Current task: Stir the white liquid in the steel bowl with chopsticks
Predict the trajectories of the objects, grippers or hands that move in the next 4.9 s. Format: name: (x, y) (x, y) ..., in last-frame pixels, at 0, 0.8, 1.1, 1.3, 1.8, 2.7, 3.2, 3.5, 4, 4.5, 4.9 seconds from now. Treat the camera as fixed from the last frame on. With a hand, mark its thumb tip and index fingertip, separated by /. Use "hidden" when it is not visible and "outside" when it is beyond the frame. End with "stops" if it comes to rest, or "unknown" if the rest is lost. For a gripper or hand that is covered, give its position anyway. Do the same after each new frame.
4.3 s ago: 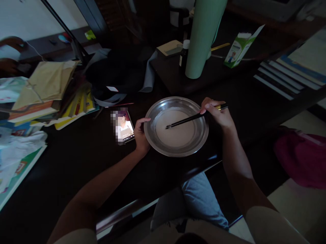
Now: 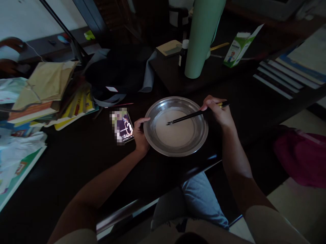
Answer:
pair of black chopsticks: (198, 113) (199, 119) (197, 119) (199, 118) (200, 117) (198, 113) (197, 114) (195, 120) (196, 120) (196, 119) (201, 117)
right hand: (206, 101)/(203, 112) (207, 104)/(205, 116) (205, 104)/(202, 116) (207, 103)/(203, 114) (206, 103)/(204, 113) (206, 101)/(203, 111) (203, 104)/(200, 113) (201, 108)/(198, 117) (203, 107)/(201, 117) (203, 107)/(200, 116) (210, 101)/(206, 114)

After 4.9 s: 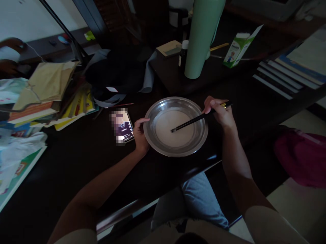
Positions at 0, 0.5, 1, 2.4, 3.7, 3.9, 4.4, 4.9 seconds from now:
pair of black chopsticks: (201, 117) (201, 115) (201, 114) (195, 116) (202, 116) (194, 120) (198, 118) (202, 117)
right hand: (210, 101)/(205, 114) (210, 99)/(206, 112) (210, 100)/(205, 112) (201, 106)/(199, 115) (210, 100)/(205, 113) (200, 108)/(198, 118) (205, 105)/(202, 116) (213, 100)/(207, 115)

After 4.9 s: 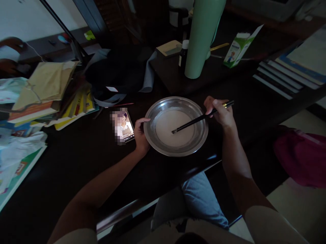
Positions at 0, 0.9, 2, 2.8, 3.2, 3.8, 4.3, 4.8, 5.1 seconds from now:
pair of black chopsticks: (203, 117) (198, 114) (198, 113) (203, 118) (206, 116) (203, 119) (202, 118) (203, 118) (201, 114)
right hand: (213, 100)/(207, 114) (207, 103)/(203, 112) (206, 102)/(203, 111) (211, 101)/(205, 111) (216, 98)/(208, 107) (211, 102)/(205, 112) stops

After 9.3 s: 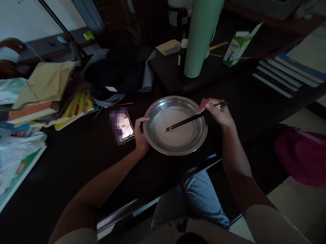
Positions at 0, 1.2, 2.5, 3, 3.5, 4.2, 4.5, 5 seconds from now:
right hand: (204, 104)/(200, 113) (206, 101)/(202, 109) (210, 97)/(205, 107) (211, 96)/(206, 107) (209, 98)/(205, 108) (210, 100)/(204, 109) (207, 99)/(203, 109) (209, 97)/(204, 108)

